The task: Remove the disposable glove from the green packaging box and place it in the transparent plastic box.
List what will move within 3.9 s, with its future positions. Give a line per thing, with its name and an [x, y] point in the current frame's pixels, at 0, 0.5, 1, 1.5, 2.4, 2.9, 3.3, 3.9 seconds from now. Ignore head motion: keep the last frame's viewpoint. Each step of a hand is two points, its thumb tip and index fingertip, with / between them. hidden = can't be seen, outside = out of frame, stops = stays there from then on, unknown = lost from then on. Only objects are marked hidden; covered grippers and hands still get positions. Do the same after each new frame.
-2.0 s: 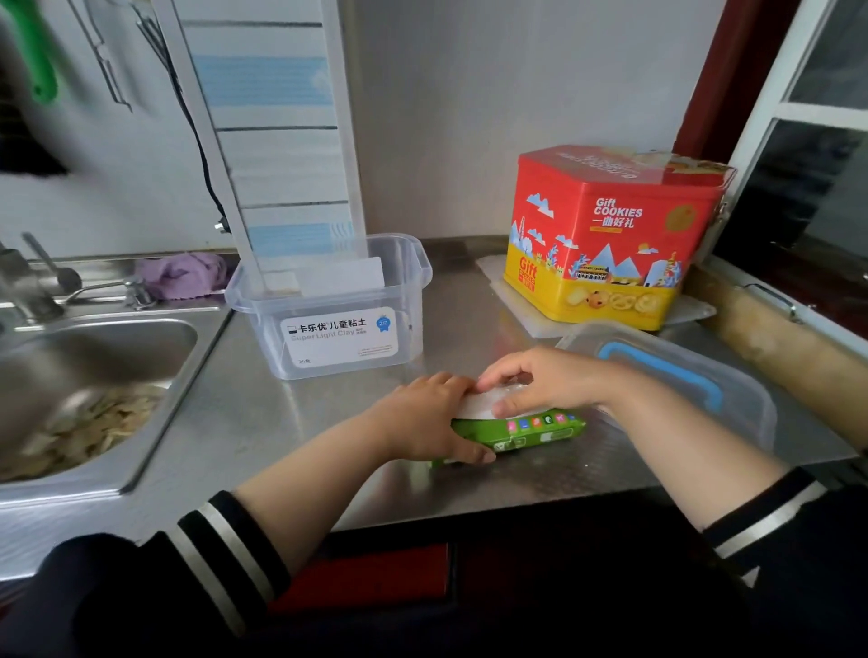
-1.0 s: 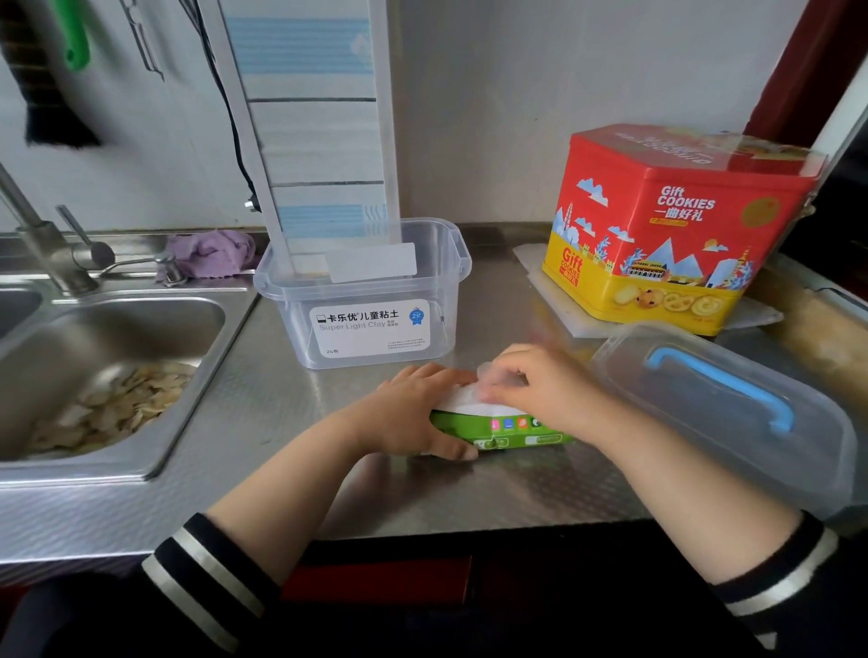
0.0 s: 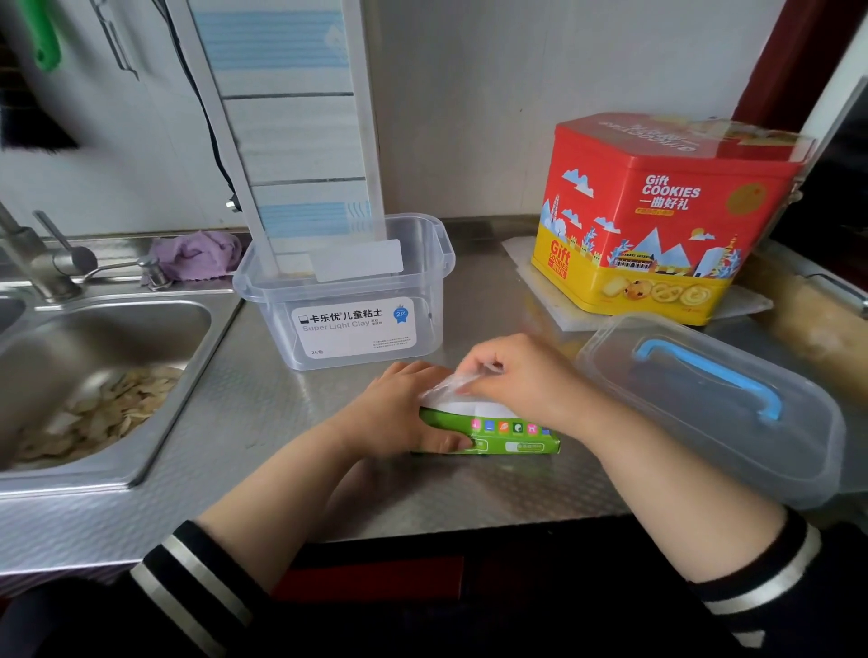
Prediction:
clear disposable glove: [458, 384] [520, 255] [554, 271] [463, 252] [474, 297] [462, 285] [452, 226] [396, 260]
left hand: [468, 441]/[460, 382] [470, 449]/[470, 372] [407, 287]/[402, 278] [419, 128]/[501, 196] [487, 203]/[459, 240] [430, 191]/[438, 210] [417, 198]/[400, 146] [319, 255]/[330, 257]
right hand: [454, 386]/[455, 386] [546, 198]/[539, 198] [604, 215]/[584, 217] [468, 274]/[478, 215] [483, 223]/[491, 255] [527, 212]/[523, 242] [500, 224]/[533, 185] [497, 221]/[495, 212]

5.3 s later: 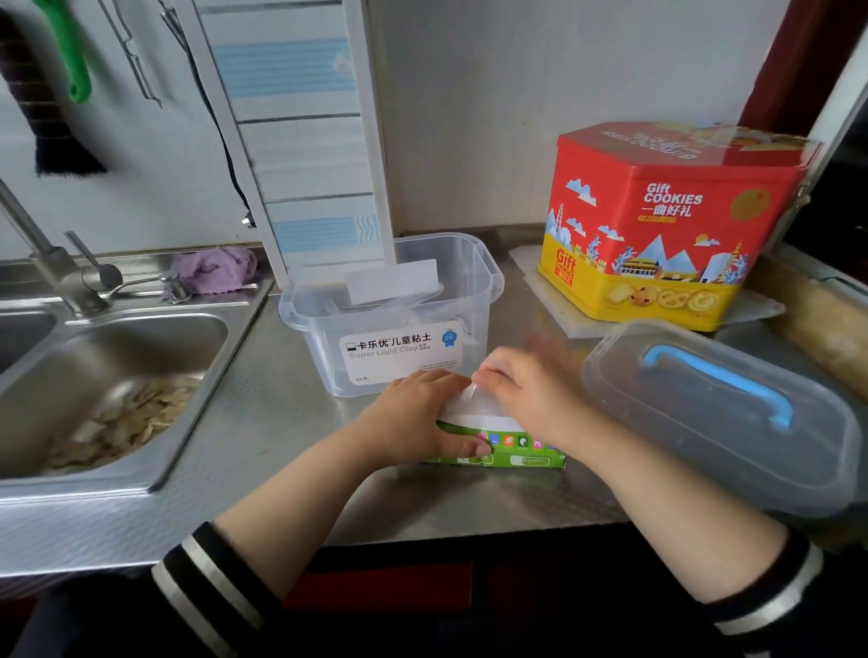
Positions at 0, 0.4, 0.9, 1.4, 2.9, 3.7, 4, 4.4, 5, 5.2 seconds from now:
clear disposable glove: [472, 391] [471, 387] [522, 294] [496, 322] [438, 264] [402, 309] stops
left hand: [485, 447]/[473, 388] [488, 450]/[469, 392] [453, 310]/[468, 331] [461, 294]/[469, 285] [381, 209]/[393, 212] [343, 280]/[360, 272] [474, 341]/[479, 320] [482, 437]/[463, 365] [490, 436]/[463, 398] [485, 438]/[462, 397]
right hand: [469, 373]/[479, 388] [459, 392]/[476, 392] [507, 254]/[506, 234] [496, 305]/[496, 282] [565, 231]/[581, 214] [452, 387]/[461, 380] [447, 424]/[456, 412] [457, 410]/[461, 412] [457, 368]/[467, 376] [472, 387]/[470, 391]

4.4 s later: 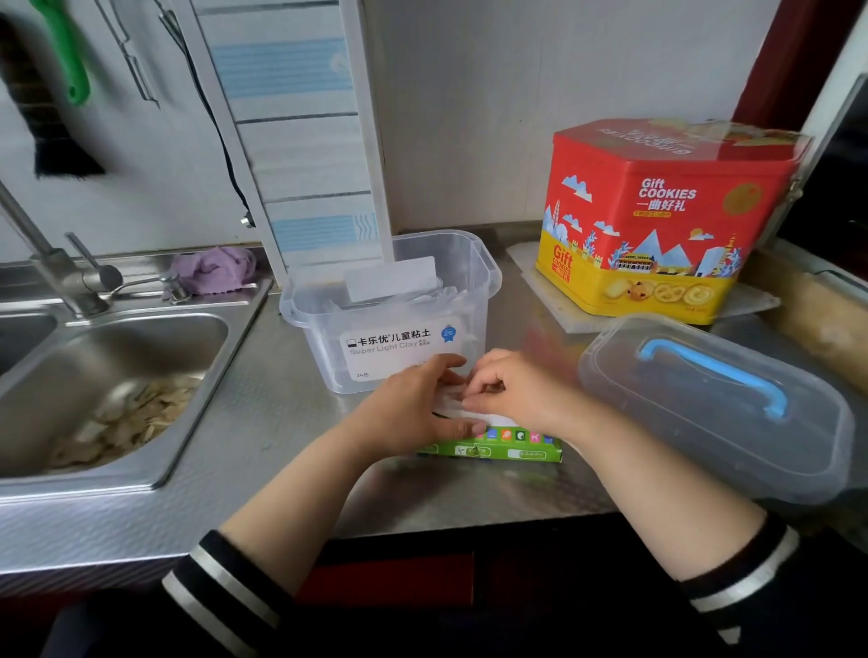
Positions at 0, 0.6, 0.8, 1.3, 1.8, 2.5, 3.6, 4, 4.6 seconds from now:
clear disposable glove: [458, 393] [466, 390] [470, 392] [497, 333] [455, 302] [461, 251] [397, 283] [402, 291] [394, 295]
left hand: [482, 430]/[463, 360] [490, 429]/[463, 393] [484, 431]/[461, 392] [482, 424]/[461, 382] [490, 423]/[460, 384] [455, 213]/[473, 232] [335, 296]/[340, 296] [374, 300]/[368, 273] [492, 433]/[466, 379]
right hand: [456, 404]/[460, 406] [456, 362]/[466, 371] [472, 381]/[469, 385] [521, 302]/[515, 299] [471, 253]/[460, 265] [489, 293]/[463, 258] [497, 332]/[496, 303] [458, 401]/[465, 387] [463, 386]/[470, 393]

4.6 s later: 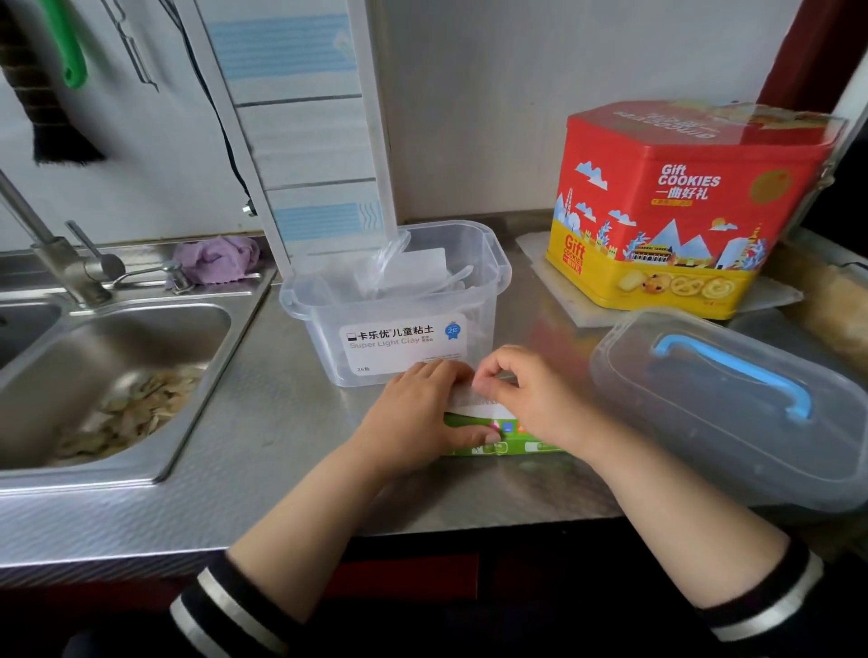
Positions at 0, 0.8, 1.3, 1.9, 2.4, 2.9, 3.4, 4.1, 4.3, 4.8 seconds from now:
clear disposable glove: hidden [477, 366] [447, 247] [482, 246] [410, 264] [412, 284] [399, 294] stops
clear disposable glove: hidden hidden hidden hidden hidden hidden hidden [483, 386] [483, 384] [493, 363]
left hand: [499, 432]/[473, 375] [491, 431]/[465, 384] [458, 357]/[459, 358] [474, 233]/[481, 245] [357, 263]/[351, 232] [350, 287]/[347, 269] [492, 380]/[474, 350] [495, 433]/[471, 378] stops
right hand: [470, 382]/[477, 390] [496, 331]/[492, 336] [522, 236]/[520, 228] [467, 336]/[492, 244] [471, 365]/[484, 319] [468, 403]/[469, 374] [459, 395]/[475, 402] [494, 352]/[495, 357] [470, 385]/[480, 368] [529, 326]/[512, 325]

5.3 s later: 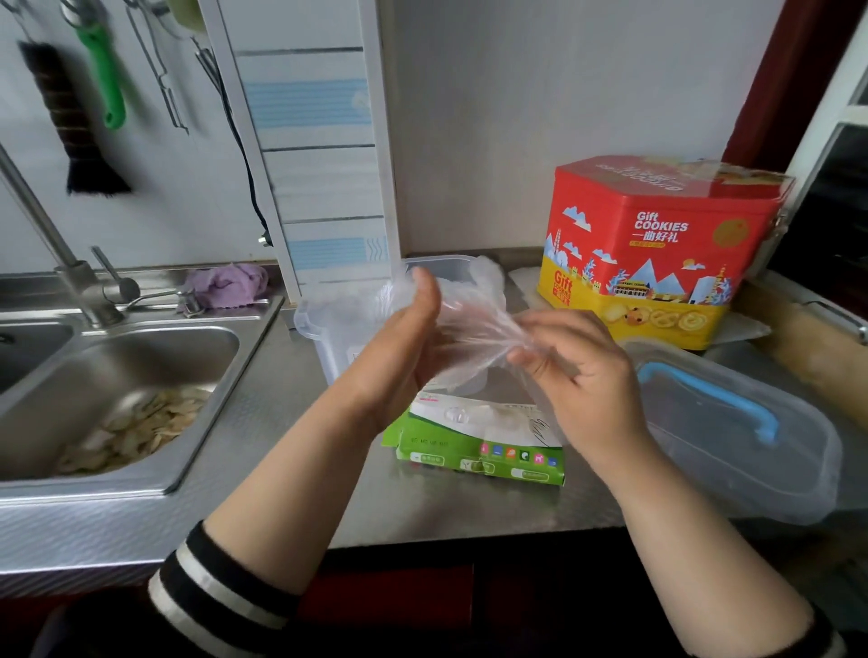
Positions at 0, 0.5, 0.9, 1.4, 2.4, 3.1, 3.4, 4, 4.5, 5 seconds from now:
clear disposable glove: [475, 339] [504, 333] [495, 343] [475, 278] [409, 301] [404, 315] [404, 315] [404, 315] hidden hidden
clear disposable glove: hidden hidden hidden hidden hidden hidden hidden [477, 385] [463, 324] [456, 343]
left hand: [439, 267]/[498, 315] [493, 310]/[502, 283] [446, 263]/[460, 243] [452, 264]/[438, 216] [386, 312]/[357, 301] [386, 255]/[386, 256] [486, 439]/[470, 378] [490, 434]/[454, 376] [394, 292]/[472, 336] [475, 330]/[475, 322]
right hand: [514, 336]/[511, 318] [547, 314]/[535, 291] [539, 305]/[531, 321] [582, 271]/[582, 281] [464, 425]/[466, 412] [461, 407]/[472, 420] [468, 399]/[474, 410] [488, 331]/[481, 342] [515, 290]/[506, 278] [486, 369]/[488, 342]

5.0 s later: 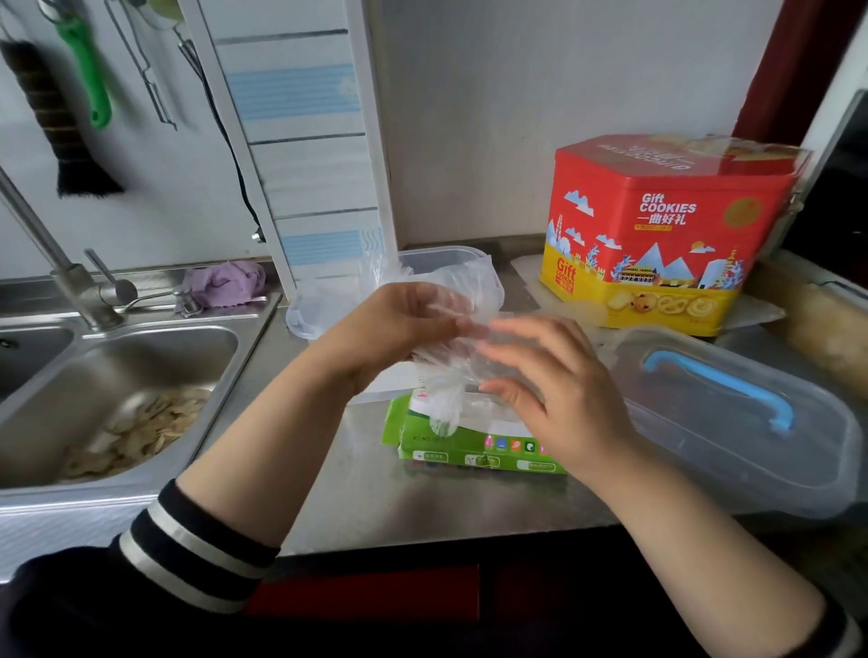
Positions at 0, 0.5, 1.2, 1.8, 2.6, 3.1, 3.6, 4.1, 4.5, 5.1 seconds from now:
clear disposable glove: [452, 339] [485, 348] [394, 205] [384, 311] [402, 319] stops
left hand: [472, 325]/[472, 316] [434, 278]/[446, 296] [329, 224]/[347, 202] [361, 330]/[355, 314] [392, 269]/[393, 277] [482, 438]/[460, 380] [480, 436]/[468, 395] [480, 438]/[468, 398] [481, 440]/[469, 394] [486, 441]/[469, 387]
right hand: [484, 367]/[486, 337] [525, 314]/[530, 321] [410, 224]/[428, 220] [381, 304]/[398, 336] [420, 246]/[428, 266] [466, 420]/[471, 418] [468, 396]/[476, 410] [459, 414]/[464, 411] [464, 391]/[468, 401] [458, 406]/[460, 409]

